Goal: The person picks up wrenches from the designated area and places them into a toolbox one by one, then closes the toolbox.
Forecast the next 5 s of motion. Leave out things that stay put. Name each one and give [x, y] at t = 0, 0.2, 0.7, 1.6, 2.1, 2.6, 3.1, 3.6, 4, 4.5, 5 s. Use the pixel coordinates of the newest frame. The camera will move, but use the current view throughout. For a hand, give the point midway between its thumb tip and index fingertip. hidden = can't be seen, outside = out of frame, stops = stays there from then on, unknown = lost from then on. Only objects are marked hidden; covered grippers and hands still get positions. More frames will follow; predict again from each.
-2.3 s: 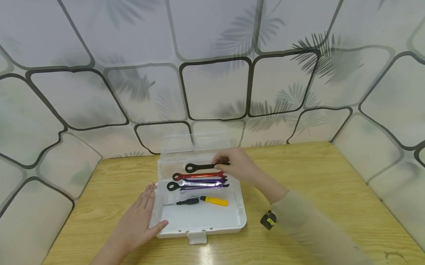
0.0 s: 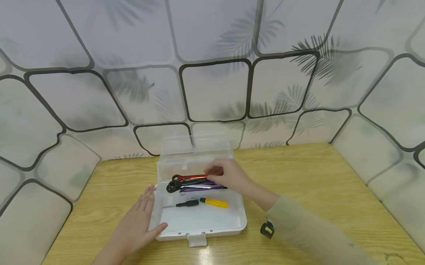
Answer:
gold wrench: [293, 218] [293, 218] [293, 218] [293, 218] [293, 218] [293, 218] [293, 218] [293, 218] [293, 219] [294, 218] [290, 210]
right hand: [206, 175] [213, 174] [233, 171] [263, 181] [277, 189] [286, 204] [290, 213] [289, 218] [289, 219] [290, 219] [287, 213]

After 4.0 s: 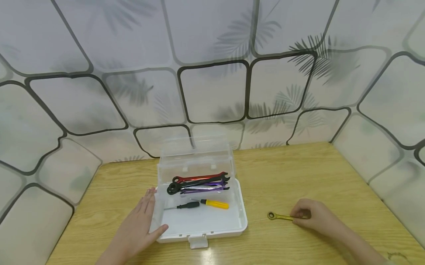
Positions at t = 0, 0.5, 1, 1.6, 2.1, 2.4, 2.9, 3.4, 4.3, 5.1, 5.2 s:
gold wrench: [294, 219] [294, 218] [289, 210] [283, 196] [273, 181] [267, 175] [250, 169] [234, 170] [210, 175] [196, 182] [195, 183]
right hand: [290, 220] [291, 219] [287, 213] [283, 197] [276, 182] [269, 176] [254, 170] [238, 172] [213, 175] [199, 181] [199, 181]

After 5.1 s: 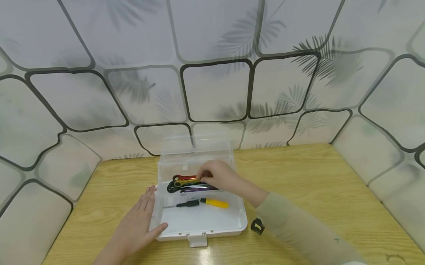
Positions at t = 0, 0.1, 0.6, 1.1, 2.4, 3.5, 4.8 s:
right hand: [200, 180] [199, 180] [199, 182] [199, 180] [216, 159] [234, 150] [231, 156]

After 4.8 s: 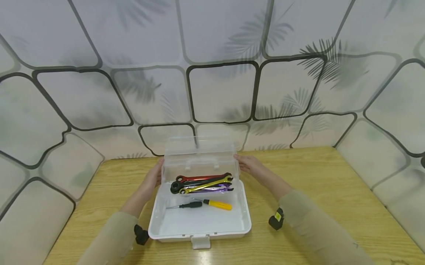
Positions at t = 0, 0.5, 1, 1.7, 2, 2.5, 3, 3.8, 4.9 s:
white toolbox with clear lid: [201, 196] [201, 197] [200, 196] [200, 193] [200, 192] [200, 193] [199, 197] [199, 204] [199, 208]
left hand: [164, 162] [165, 161] [164, 160] [163, 160] [158, 160] [155, 161] [150, 168] [155, 189] [158, 211]
right hand: [234, 157] [234, 158] [237, 156] [239, 155] [240, 154] [242, 158] [243, 167] [244, 187] [245, 214]

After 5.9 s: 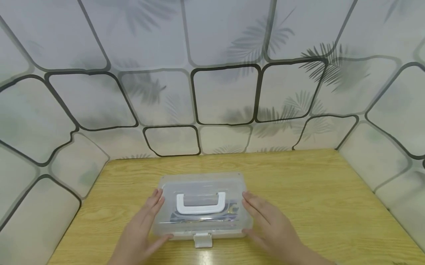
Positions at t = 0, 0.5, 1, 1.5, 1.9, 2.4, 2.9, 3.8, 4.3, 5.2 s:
left hand: [169, 214] [190, 228] [197, 229] [195, 225] [197, 224] [197, 224] [197, 225] [201, 234] [202, 232] [202, 241]
right hand: [242, 214] [226, 230] [215, 234] [212, 229] [210, 228] [209, 228] [206, 231] [205, 234] [204, 235] [205, 241]

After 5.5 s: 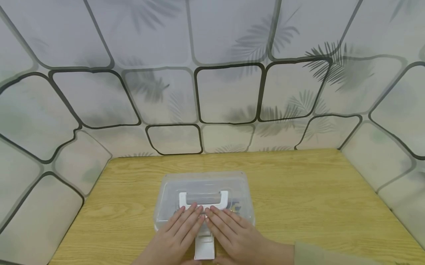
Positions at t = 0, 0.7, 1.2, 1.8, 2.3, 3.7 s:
left hand: [205, 238] [204, 233] [200, 228] [198, 223] [198, 222] [197, 218]
right hand: [208, 239] [209, 235] [208, 232] [209, 228] [210, 226] [211, 221]

